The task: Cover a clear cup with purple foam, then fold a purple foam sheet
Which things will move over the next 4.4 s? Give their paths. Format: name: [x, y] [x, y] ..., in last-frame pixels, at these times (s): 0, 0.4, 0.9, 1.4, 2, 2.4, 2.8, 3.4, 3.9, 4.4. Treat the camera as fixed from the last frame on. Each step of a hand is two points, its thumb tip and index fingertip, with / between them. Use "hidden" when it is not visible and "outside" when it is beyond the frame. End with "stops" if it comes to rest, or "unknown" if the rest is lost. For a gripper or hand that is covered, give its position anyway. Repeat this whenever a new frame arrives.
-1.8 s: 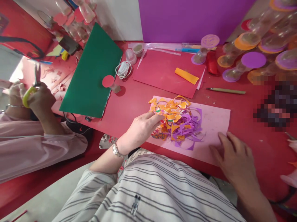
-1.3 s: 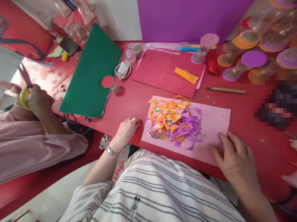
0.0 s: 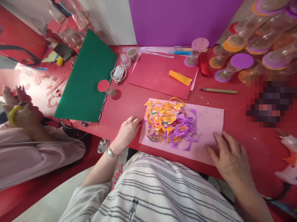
pink sheet: [182, 131] [182, 131] [182, 131] [182, 131] [180, 129] [154, 126] [134, 121] [129, 119] [131, 119] [129, 116]
pile of orange and purple foam scraps: [171, 123] [171, 123] [171, 123] [171, 123] [171, 125] [147, 123] [128, 120] [123, 117] [124, 118] [124, 115]
left hand: [139, 123]/[142, 121] [142, 125]/[145, 124] [149, 120]/[156, 108] [143, 114]/[149, 104] [141, 113]/[148, 101] [122, 115]/[127, 103] [104, 114]/[109, 105] [100, 118]/[100, 109] [104, 116]/[99, 107] [112, 125]/[118, 117]
right hand: [208, 144]/[214, 132] [208, 145]/[214, 132] [209, 144]/[214, 132] [209, 144]/[214, 132] [208, 144]/[211, 134] [185, 138]/[183, 127] [161, 127]/[159, 117] [155, 114]/[153, 105] [207, 99]/[199, 97] [205, 106]/[202, 108]

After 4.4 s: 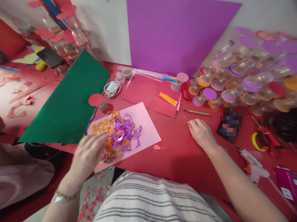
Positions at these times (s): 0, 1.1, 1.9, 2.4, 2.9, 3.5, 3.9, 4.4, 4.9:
pink sheet: [123, 136] [123, 136] [123, 136] [123, 136] [123, 136] [123, 133] [127, 137] [117, 137] [115, 136]
pile of orange and purple foam scraps: [116, 134] [116, 134] [116, 134] [116, 134] [116, 134] [116, 134] [122, 137] [112, 138] [110, 136]
left hand: [104, 143]/[112, 134] [122, 156]/[128, 151] [127, 157]/[138, 150] [127, 154]/[140, 148] [132, 150]/[140, 140] [98, 146]/[99, 137] [98, 153]/[100, 141] [85, 150]/[85, 138] [80, 148]/[83, 137]
right hand: [189, 125]/[186, 126] [176, 121]/[172, 121] [193, 141]/[188, 139] [225, 152]/[222, 152] [197, 138]/[197, 139] [153, 129]/[151, 127] [154, 130]/[152, 128] [144, 127]/[141, 124] [141, 126]/[138, 123]

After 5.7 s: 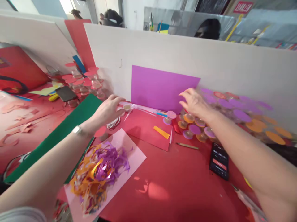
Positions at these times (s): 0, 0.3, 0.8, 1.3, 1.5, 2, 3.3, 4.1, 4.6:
purple foam sheet: [160, 91] [159, 90] [161, 89] [156, 81] [155, 74] [150, 75] [139, 72] [130, 56] [141, 103]
large orange foam sheet: hidden hidden hidden [160, 82] [173, 85] [211, 94] hidden [165, 93] [165, 93]
left hand: [123, 109]/[123, 102] [131, 85]/[127, 79] [135, 87]/[131, 79] unknown
right hand: [179, 102]/[177, 97] [191, 84]/[193, 79] [194, 83]/[195, 80] [196, 71]/[198, 71] [207, 62]/[208, 65] [211, 58]/[223, 63] unknown

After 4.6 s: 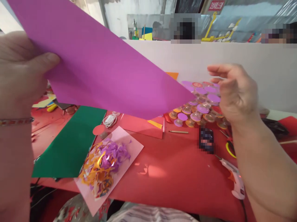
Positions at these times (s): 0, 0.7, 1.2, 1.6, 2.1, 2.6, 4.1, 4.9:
purple foam sheet: [132, 102] [156, 167] [165, 172] [157, 151] [155, 142] [156, 141] [153, 141] [153, 141]
large orange foam sheet: [172, 76] [172, 76] [172, 76] [172, 76] [172, 76] [172, 76] [144, 87] [144, 86]
right hand: [224, 83]/[205, 72] [197, 201]/[192, 195] [196, 206]/[193, 188] [184, 175]/[179, 165] [181, 165]/[180, 155] [182, 162]/[183, 153] [169, 79]/[173, 73] [171, 79]/[174, 78]

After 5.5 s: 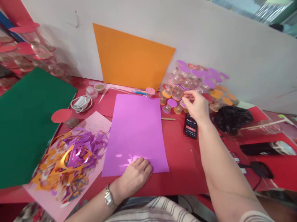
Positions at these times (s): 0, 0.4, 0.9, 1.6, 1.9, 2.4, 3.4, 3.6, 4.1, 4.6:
clear cup hourglass with purple foam ends: [170, 106] [170, 105] [178, 112] [167, 160] [167, 161] [163, 163] [164, 164] [164, 164] [165, 163] [170, 164]
left hand: [150, 168]/[149, 173] [152, 169]/[149, 173] [153, 170]/[150, 172] [155, 172]/[152, 169] [155, 172]/[152, 169] [158, 174]/[155, 164] [156, 166]/[163, 151] [155, 166]/[162, 151] [155, 166]/[162, 151] [151, 162]/[155, 151]
right hand: [181, 97]/[181, 93] [168, 108]/[172, 102] [175, 116]/[182, 108] [168, 167]/[170, 157] [170, 169]/[173, 155] [182, 164]/[180, 160] [178, 168]/[175, 165] [179, 169]/[175, 166] [182, 170]/[180, 167] [183, 170]/[181, 168]

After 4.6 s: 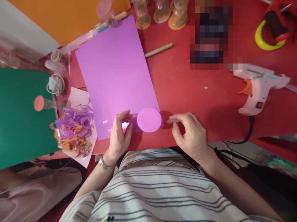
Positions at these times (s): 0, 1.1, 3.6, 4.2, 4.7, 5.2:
red and black scissors: [277, 23] [277, 23] [202, 101] [176, 60] [187, 91] [195, 101]
left hand: [132, 123]/[131, 111] [142, 124]/[146, 118] [143, 124]/[149, 114] [141, 123]/[148, 113] [140, 123]/[148, 115] [141, 122]/[148, 117]
right hand: [176, 122]/[168, 121] [170, 127]/[162, 129] [200, 105]/[194, 96] [171, 63]/[172, 59] [182, 92]/[181, 88] [193, 103]/[186, 99]

